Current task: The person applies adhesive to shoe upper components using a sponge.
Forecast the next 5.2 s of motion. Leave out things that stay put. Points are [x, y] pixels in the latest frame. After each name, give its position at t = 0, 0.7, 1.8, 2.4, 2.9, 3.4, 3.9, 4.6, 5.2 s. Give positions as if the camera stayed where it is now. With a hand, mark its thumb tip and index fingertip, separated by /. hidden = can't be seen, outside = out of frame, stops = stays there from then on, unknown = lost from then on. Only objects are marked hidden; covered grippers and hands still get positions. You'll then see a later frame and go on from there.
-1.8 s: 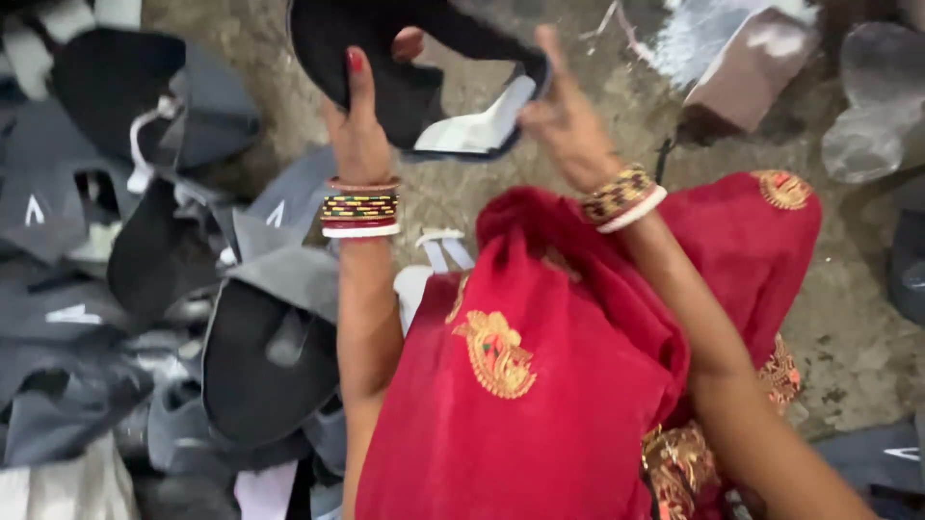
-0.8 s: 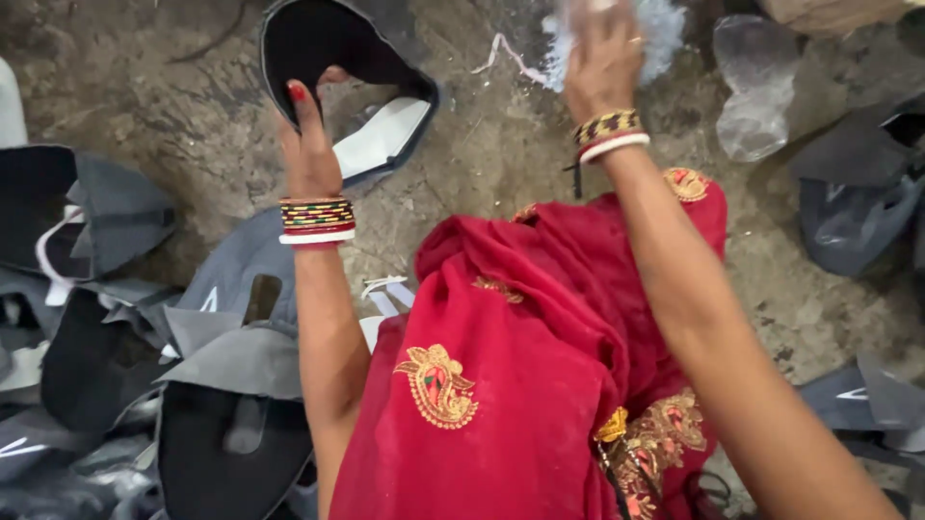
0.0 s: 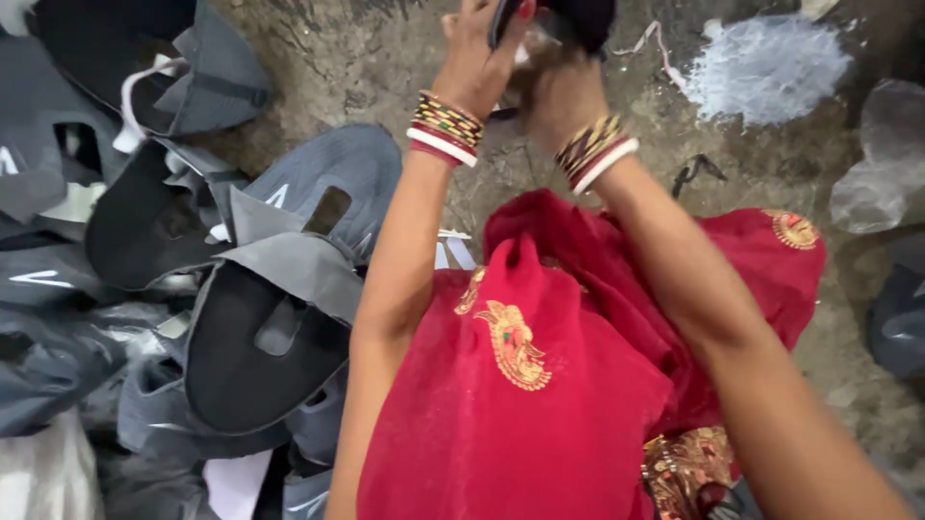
adhesive-coated sponge block: [538, 55] hidden [459, 42] [477, 46] [495, 51] [508, 40] outside [530, 9] [508, 49]
gray shoe upper with black lining: [549, 32] [543, 18] [459, 32] [553, 21] outside outside outside outside outside
left hand: [524, 25]/[528, 1] [488, 57]/[497, 23] [426, 64]/[419, 39] [499, 43]/outside outside outside outside outside outside
right hand: [528, 102]/[532, 91] [526, 59]/[521, 18] [476, 111]/[454, 68] [490, 104]/[477, 63] [488, 92]/[459, 61] [519, 51]/[487, 19] [506, 62]/[474, 24] [507, 53]/[488, 18] [504, 93]/[473, 56]

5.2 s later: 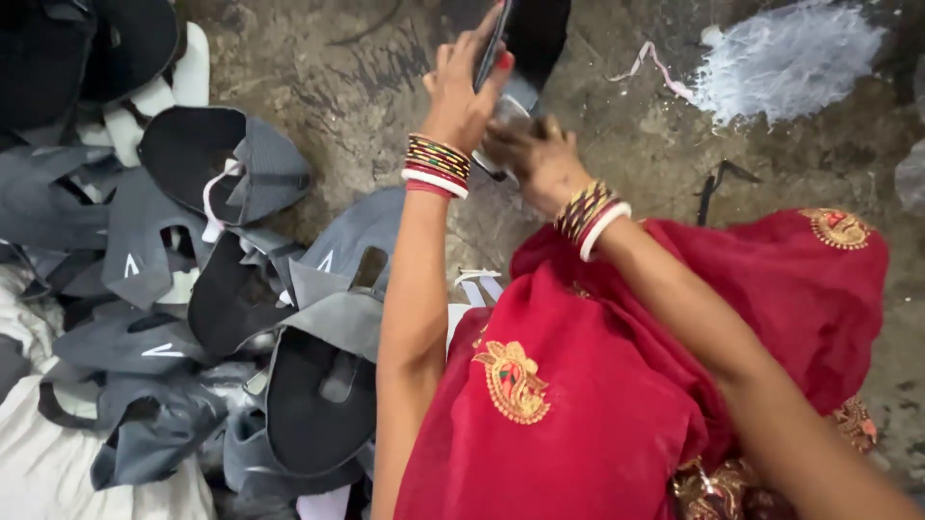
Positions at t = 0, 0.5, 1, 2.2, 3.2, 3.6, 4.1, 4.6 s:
adhesive-coated sponge block: [510, 127] [639, 123] hidden [457, 85] [507, 78] [570, 85] [460, 55] [461, 82]
gray shoe upper with black lining: [520, 61] [496, 76] [473, 134] [465, 139] [454, 137] [461, 118] [480, 128] [486, 123]
left hand: [511, 55]/[500, 10] [473, 127]/[451, 85] [422, 186]/[415, 153] [464, 181]/[463, 162] [465, 170]/[461, 149] [448, 140]/[446, 130] [454, 143]/[441, 112] [461, 169]/[458, 129]
right hand: [517, 160]/[484, 132] [673, 124]/[641, 78] unknown

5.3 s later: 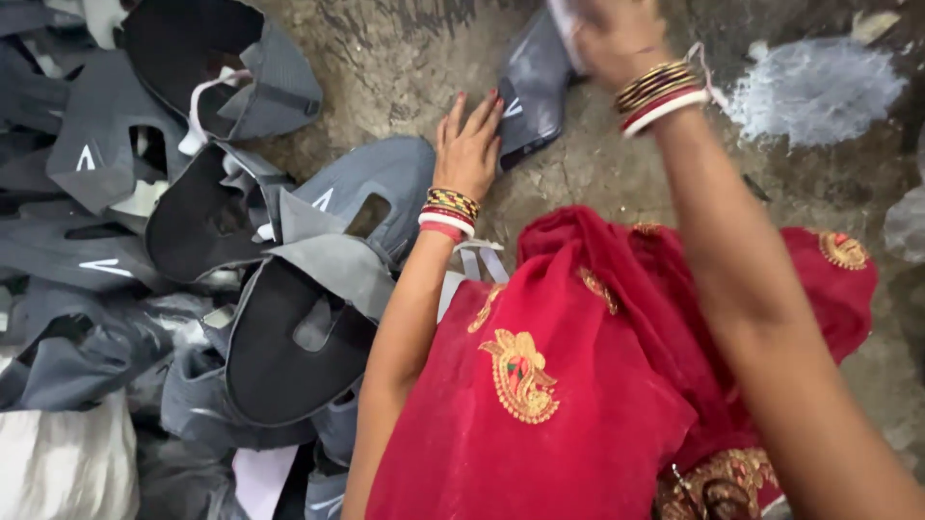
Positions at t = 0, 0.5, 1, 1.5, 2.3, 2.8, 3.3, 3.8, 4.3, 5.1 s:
adhesive-coated sponge block: [575, 29] [742, 90] [709, 99] [726, 95] hidden hidden outside [788, 84] [555, 76] hidden
gray shoe upper with black lining: [532, 90] [564, 34] hidden hidden hidden outside hidden hidden hidden hidden
gray shoe upper with black lining: [303, 329] [303, 329] [303, 329] [315, 327] [273, 281] [311, 185] [514, 35] [539, 71] [556, 58] [579, 69]
left hand: [495, 142]/[498, 103] [672, 117]/[680, 51] [363, 211]/[330, 170] [231, 325]/[214, 320] [280, 346]/[284, 371] [292, 221]/[263, 192] [489, 18]/[506, 25] [505, 22]/[513, 18] [527, 45]/[530, 24] [519, 102]/[541, 57]
right hand: [599, 20]/outside [753, 93]/[769, 48] [720, 98]/[718, 75] [751, 88]/[739, 91] unknown

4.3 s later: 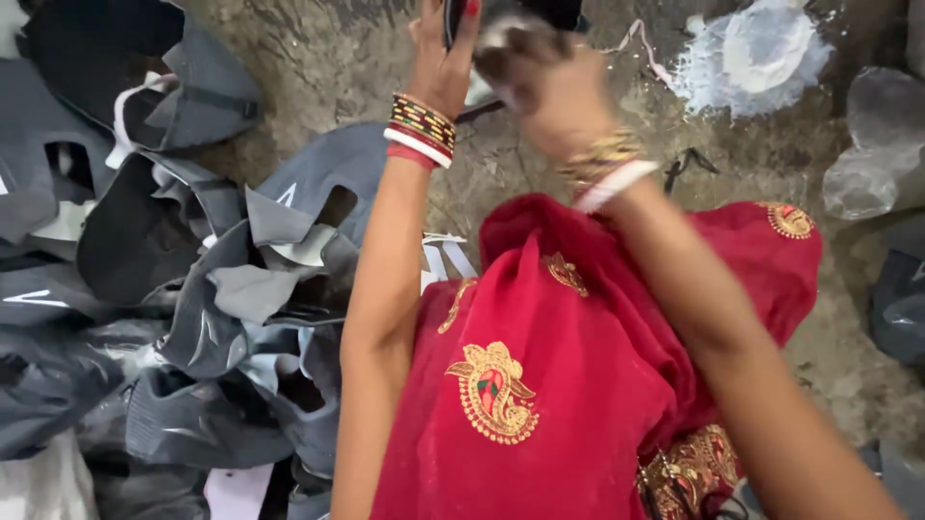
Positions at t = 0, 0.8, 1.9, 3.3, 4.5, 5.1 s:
adhesive-coated sponge block: [506, 51] hidden [461, 39] [517, 57] outside [529, 25]
gray shoe upper with black lining: [506, 29] [532, 42] [437, 55] outside [496, 50] [463, 80]
left hand: [472, 16]/outside [469, 83]/[488, 30] [421, 72]/[414, 55] outside [418, 115]/[408, 77] [506, 141]/[498, 84]
right hand: [512, 89]/[492, 62] [529, 70]/[517, 42] [458, 94]/[429, 40] [518, 118]/[480, 74] outside [549, 10]/[534, 2]

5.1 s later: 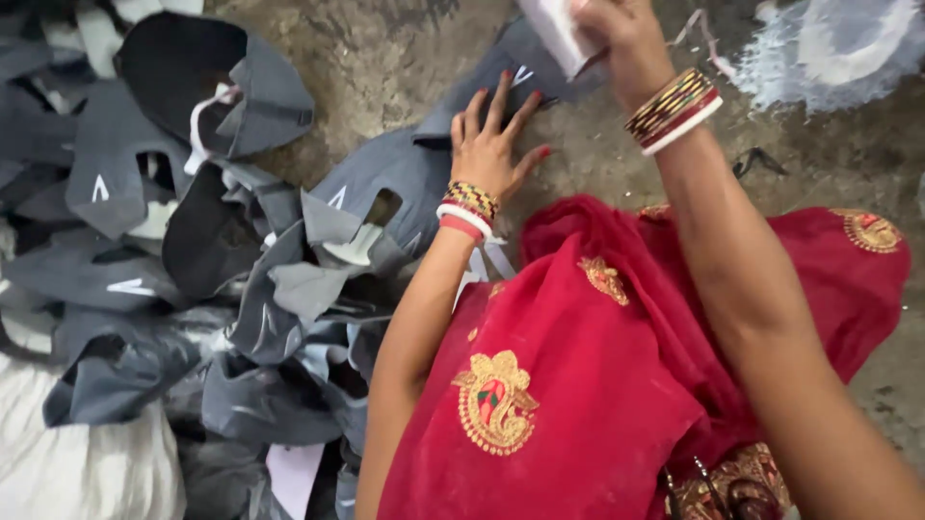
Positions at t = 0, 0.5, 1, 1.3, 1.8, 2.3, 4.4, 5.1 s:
adhesive-coated sponge block: [564, 32] [561, 44] [614, 47] [649, 49] [679, 15] [525, 4] [744, 55] [913, 43]
gray shoe upper with black lining: [499, 90] [514, 77] [523, 86] [515, 79] [508, 71] [515, 86] hidden hidden
gray shoe upper with black lining: [369, 195] [369, 195] [369, 195] [369, 195] [369, 195] [369, 195] [329, 213] [419, 108]
left hand: [544, 149]/[535, 92] [511, 139]/[526, 109] [514, 143]/[510, 109] [507, 138]/[507, 104] [500, 86]/[497, 74] [482, 107]/[480, 69] [466, 187]/[434, 169] [399, 135]/[373, 100]
right hand: [584, 16]/[570, 9] [557, 103]/[525, 61] unknown

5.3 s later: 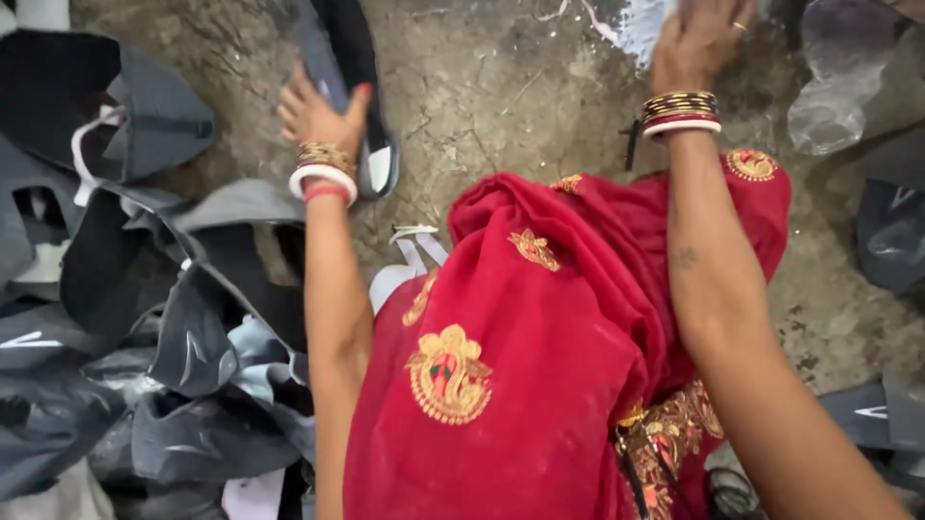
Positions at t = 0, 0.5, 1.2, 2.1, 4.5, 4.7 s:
adhesive-coated sponge block: [718, 29] [647, 39] hidden hidden hidden [477, 27]
gray shoe upper with black lining: [344, 84] [372, 48] [404, 64] [364, 92] hidden [483, 8]
left hand: [357, 84]/[290, 52] [363, 43]/[358, 15] [378, 81]/[363, 44] [345, 135]/[343, 120] unknown
right hand: [677, 15]/outside [696, 30]/[655, 13] [397, 97]/[396, 80] [417, 112]/[383, 86] [442, 59]/[429, 34] [471, 85]/[445, 60]

